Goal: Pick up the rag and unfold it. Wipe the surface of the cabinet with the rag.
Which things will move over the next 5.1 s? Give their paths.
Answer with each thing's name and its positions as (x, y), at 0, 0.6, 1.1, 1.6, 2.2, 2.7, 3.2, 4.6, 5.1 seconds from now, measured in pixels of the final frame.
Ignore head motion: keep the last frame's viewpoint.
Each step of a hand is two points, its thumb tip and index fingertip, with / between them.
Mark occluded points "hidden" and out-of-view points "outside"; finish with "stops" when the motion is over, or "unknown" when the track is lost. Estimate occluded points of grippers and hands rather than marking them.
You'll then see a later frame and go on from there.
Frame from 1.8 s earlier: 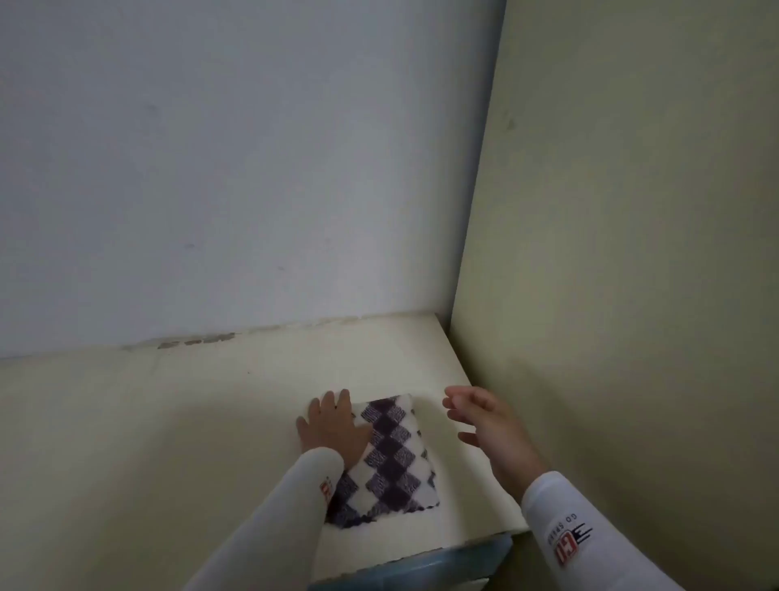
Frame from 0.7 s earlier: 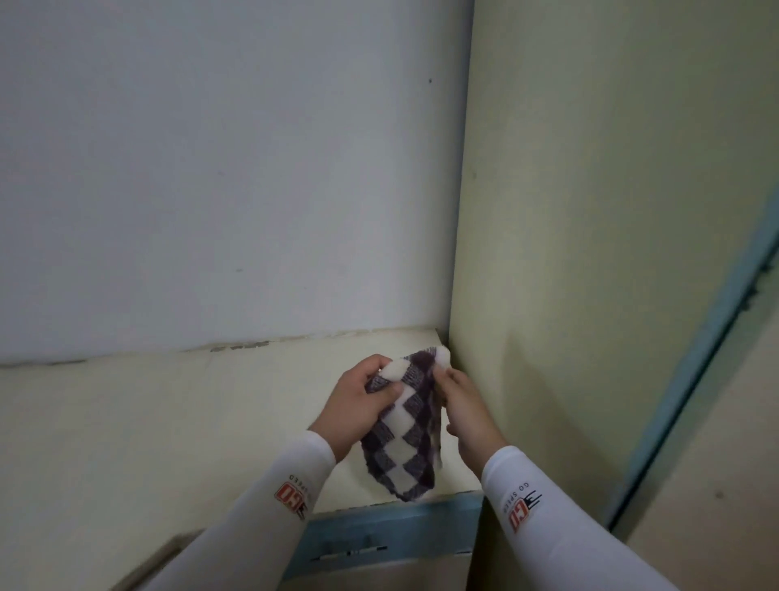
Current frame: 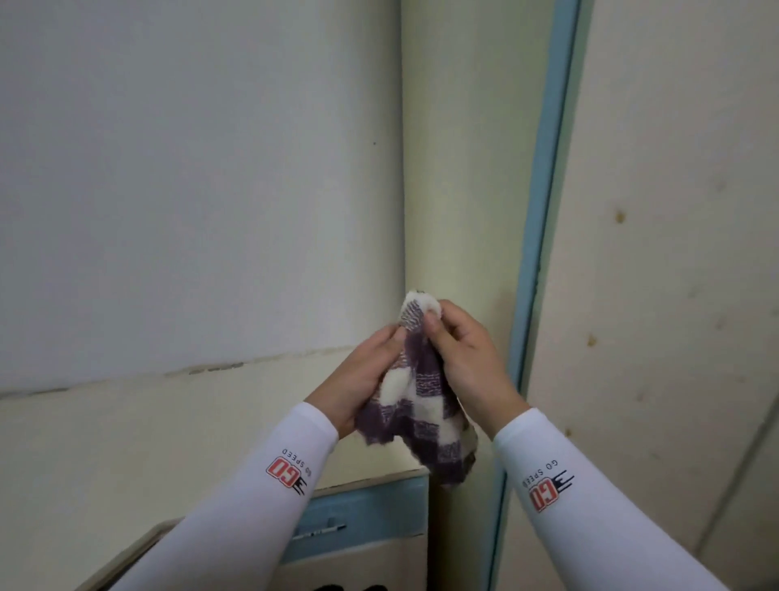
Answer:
purple and white checkered rag: (417, 390) (569, 413) outside outside (715, 296) (707, 293) (697, 284) outside outside
left hand: (417, 327)/(430, 333) (602, 366)/(563, 347) (737, 340)/(684, 340) (655, 322)/(653, 313) (550, 270)/(569, 267) (669, 277)/(568, 261) (660, 259)/(573, 233) outside outside
right hand: (417, 313)/(404, 316) (601, 319)/(591, 322) outside outside outside/(778, 229) (727, 276)/(746, 232) (656, 290)/(679, 241) outside outside

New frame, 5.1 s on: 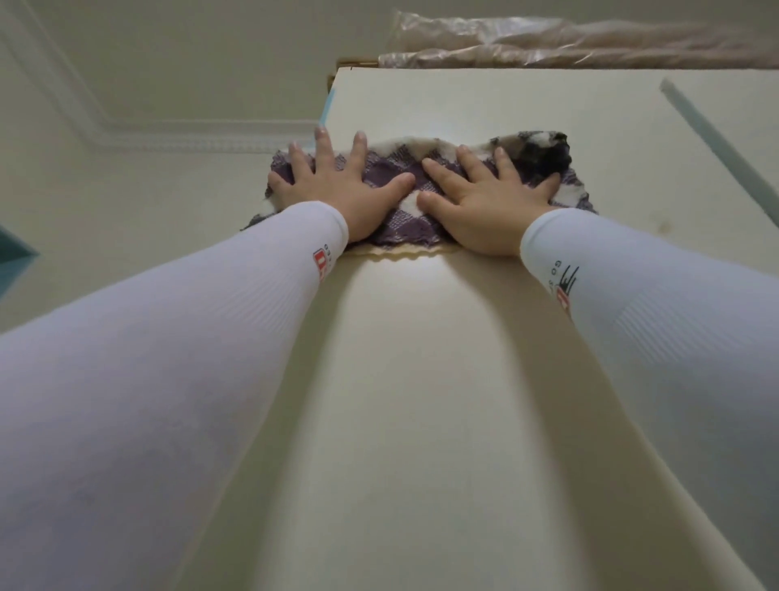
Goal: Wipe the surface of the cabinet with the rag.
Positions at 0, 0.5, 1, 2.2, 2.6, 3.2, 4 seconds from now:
purple and white checkered rag: (417, 195) (411, 339) outside outside (431, 435) (422, 236) (661, 228)
left hand: (413, 176)/(360, 131) (396, 316)/(333, 242) outside/(297, 515) outside (417, 396)/(345, 302) (416, 216)/(365, 169) (670, 211)/(595, 160)
right hand: (418, 190)/(424, 156) (403, 334)/(410, 271) outside outside (430, 431)/(444, 339) (422, 229)/(434, 185) (686, 224)/(681, 180)

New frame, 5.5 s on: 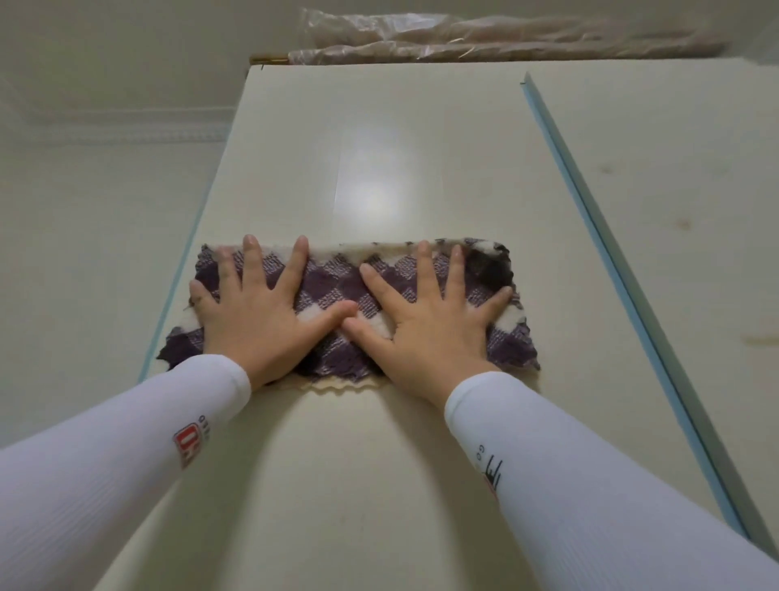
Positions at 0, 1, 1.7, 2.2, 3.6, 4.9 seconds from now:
purple and white checkered rag: (351, 312) (523, 383) (310, 434) (381, 540) outside outside
left hand: (355, 297)/(301, 232) (532, 370)/(463, 287) (311, 430)/(264, 337) (397, 523)/(330, 428) outside outside
right hand: (345, 316)/(362, 260) (535, 390)/(543, 314) (318, 446)/(357, 373) (399, 561)/(430, 453) outside outside

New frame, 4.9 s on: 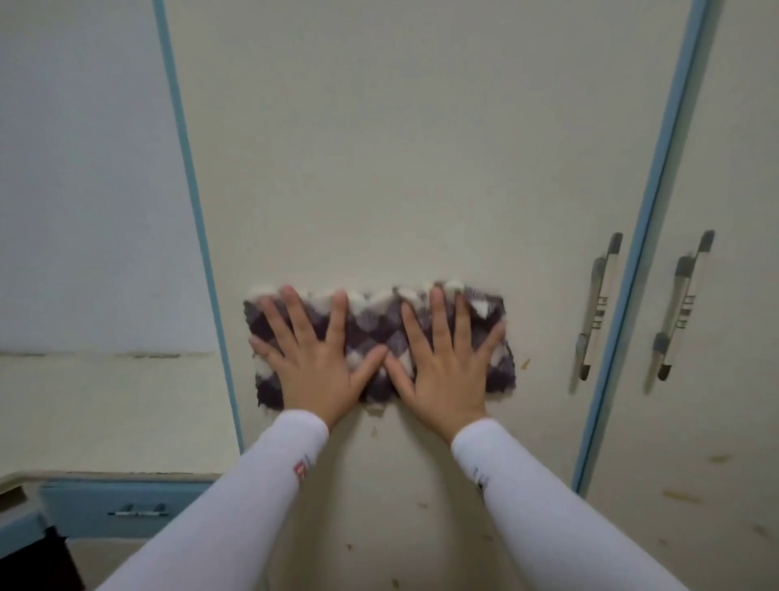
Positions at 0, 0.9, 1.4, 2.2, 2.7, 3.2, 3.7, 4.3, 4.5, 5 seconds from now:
purple and white checkered rag: (380, 346) (451, 393) (433, 368) (347, 422) (361, 469) (410, 415) (413, 495) (395, 500) (389, 503) (334, 504)
left hand: (381, 335)/(332, 278) (457, 393)/(418, 329) (434, 364)/(383, 306) (346, 424)/(300, 373) (356, 463)/(312, 413) (416, 418)/(370, 359) (398, 500)/(378, 457) (390, 510)/(370, 462) (375, 514)/(356, 470) (277, 551)/(241, 494)
right hand: (387, 350)/(407, 292) (460, 403)/(491, 355) (442, 365)/(464, 314) (357, 428)/(355, 386) (386, 476)/(382, 439) (439, 419)/(444, 378) (442, 498)/(450, 472) (382, 487)/(422, 445) (359, 489)/(401, 443) (281, 518)/(299, 463)

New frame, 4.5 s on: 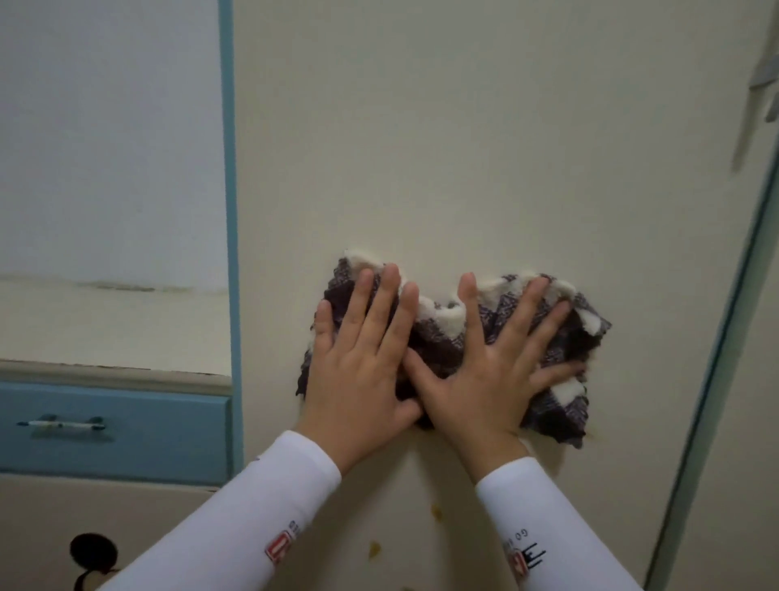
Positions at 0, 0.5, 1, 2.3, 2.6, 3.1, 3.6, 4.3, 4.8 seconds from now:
purple and white checkered rag: (448, 351) (359, 362) (328, 425) (583, 503) (504, 520) (329, 513) (369, 576) outside outside
left hand: (419, 385)/(408, 275) (272, 392)/(221, 302) (254, 366)/(236, 328) (326, 399)/(243, 346) (332, 397)/(249, 348) (327, 410)/(248, 354) (348, 452)/(256, 420) (345, 451)/(256, 424) (354, 462)/(270, 421)
right hand: (400, 334)/(467, 267) (278, 371)/(314, 284) (283, 446)/(270, 384) (551, 479)/(585, 434) (464, 492)/(502, 445) (272, 548)/(259, 489) outside/(326, 553) outside/(538, 542) outside/(472, 572)

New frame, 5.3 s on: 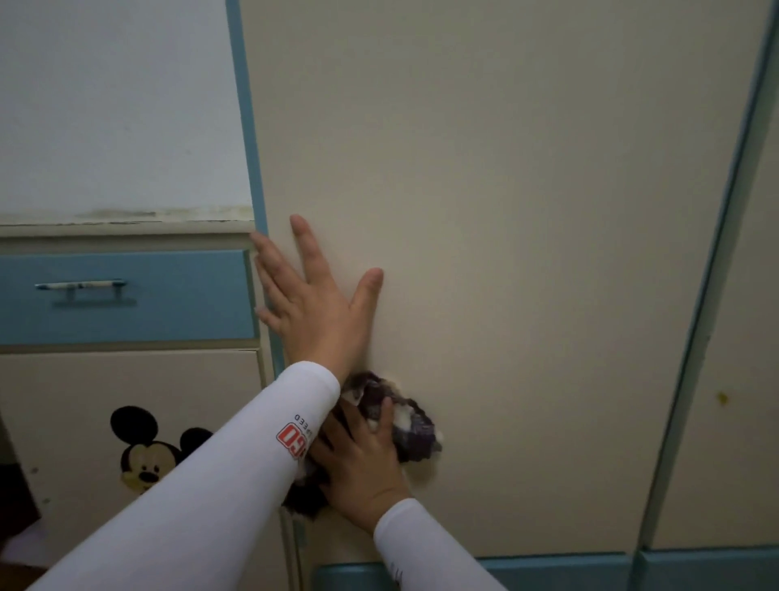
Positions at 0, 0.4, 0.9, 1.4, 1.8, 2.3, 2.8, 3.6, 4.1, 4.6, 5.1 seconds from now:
purple and white checkered rag: (369, 439) (396, 490) (504, 480) (597, 525) (526, 536) (365, 537) (395, 497) (578, 526) (610, 358) (623, 221) outside
left hand: (375, 265)/(289, 214) (377, 270)/(320, 218) (435, 389)/(354, 317) (435, 393)/(362, 321) (435, 393)/(362, 322) (395, 412)/(355, 335) (389, 403)/(351, 337) (406, 405)/(355, 340) (433, 368)/(393, 307) (550, 250)/(524, 184) outside
right hand: (321, 459)/(307, 424) (386, 507)/(355, 476) (490, 499)/(453, 451) (578, 513)/(586, 467) (513, 550)/(488, 492) (353, 564)/(317, 533) (385, 508)/(355, 477) (528, 496)/(619, 469) (563, 330)/(643, 290) (574, 205)/(637, 140) outside

